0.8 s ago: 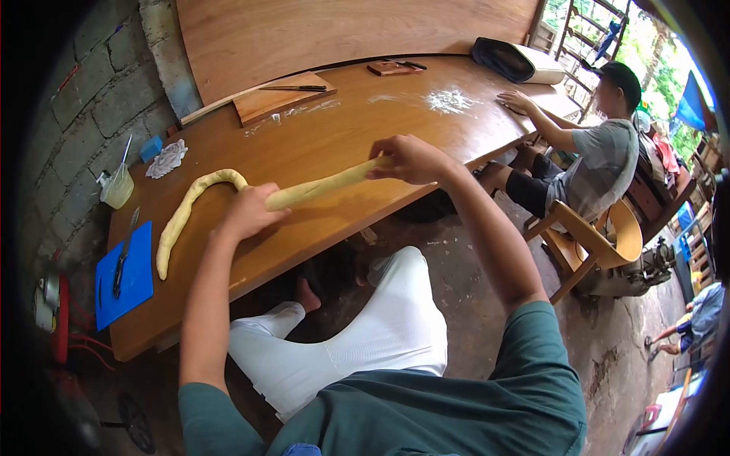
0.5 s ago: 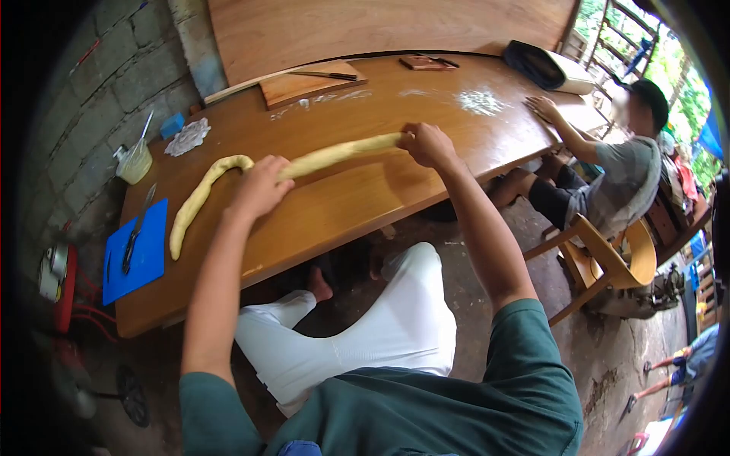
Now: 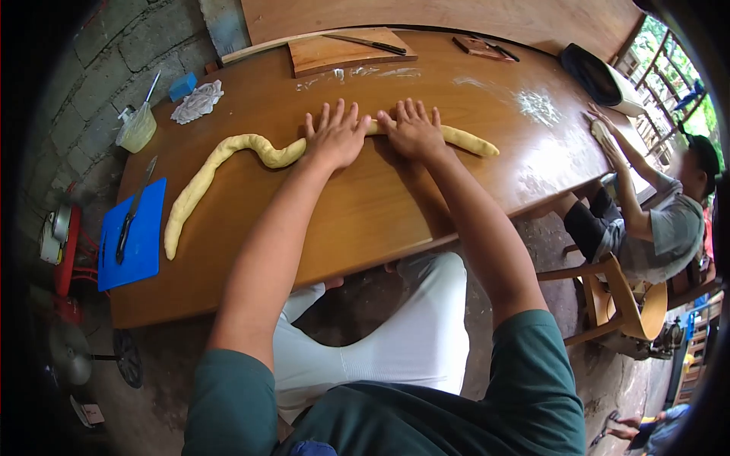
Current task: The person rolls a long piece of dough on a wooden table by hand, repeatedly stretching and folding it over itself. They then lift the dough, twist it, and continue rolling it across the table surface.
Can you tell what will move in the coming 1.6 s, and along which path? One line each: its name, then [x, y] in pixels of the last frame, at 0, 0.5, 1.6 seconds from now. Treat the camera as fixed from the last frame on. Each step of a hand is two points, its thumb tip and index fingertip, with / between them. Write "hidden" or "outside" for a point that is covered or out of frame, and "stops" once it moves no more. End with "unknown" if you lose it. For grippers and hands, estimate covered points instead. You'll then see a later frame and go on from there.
long yellow dough rope: [285, 156] [309, 107] [238, 180]
left hand: [369, 122]/[353, 103] [358, 73]/[354, 59] [323, 216]/[297, 202]
right hand: [379, 116]/[403, 100] [376, 66]/[392, 61] [462, 188]/[473, 172]

